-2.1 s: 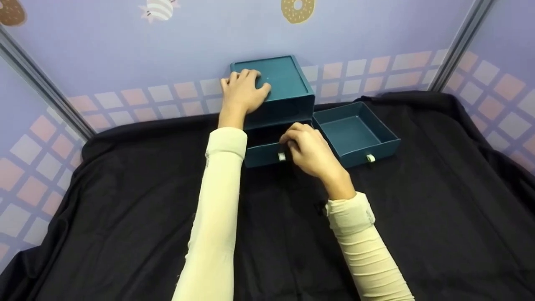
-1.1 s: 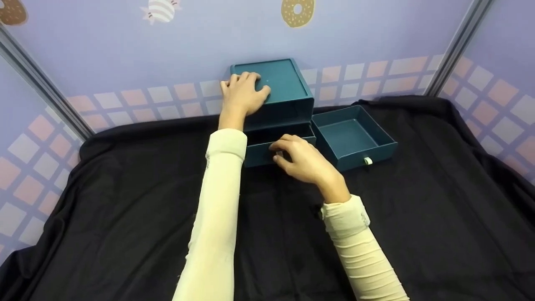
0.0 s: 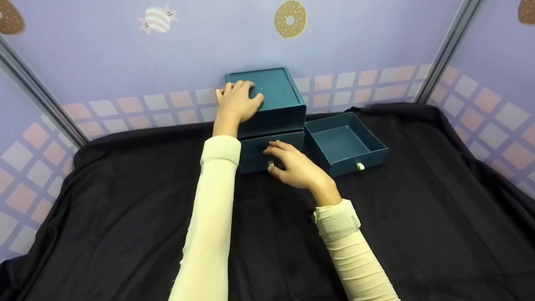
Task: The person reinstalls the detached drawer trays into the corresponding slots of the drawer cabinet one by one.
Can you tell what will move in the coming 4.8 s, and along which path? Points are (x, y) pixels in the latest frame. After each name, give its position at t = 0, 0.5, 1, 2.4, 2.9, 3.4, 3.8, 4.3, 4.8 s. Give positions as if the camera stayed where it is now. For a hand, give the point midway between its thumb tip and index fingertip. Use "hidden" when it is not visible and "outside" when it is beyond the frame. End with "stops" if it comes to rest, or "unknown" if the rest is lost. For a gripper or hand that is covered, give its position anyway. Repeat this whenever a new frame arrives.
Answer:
right hand: (264, 157) (262, 160) (261, 161) (326, 152) (345, 158) (344, 156) (345, 157) stops

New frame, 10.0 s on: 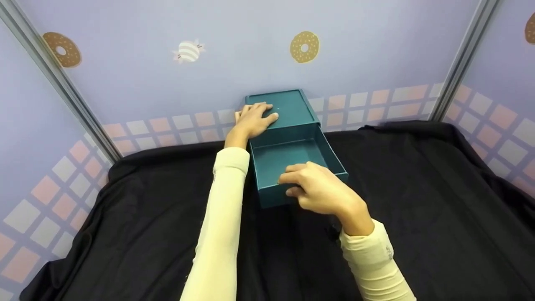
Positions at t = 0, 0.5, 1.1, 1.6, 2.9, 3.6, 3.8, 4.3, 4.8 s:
teal drawer tray with pale handle: (296, 164) (295, 160) (292, 153) (291, 153) (289, 150) (287, 147) stops
right hand: (287, 188) (282, 180) (276, 167) (276, 162) (291, 153) (290, 151) (290, 150) (278, 157) (277, 162)

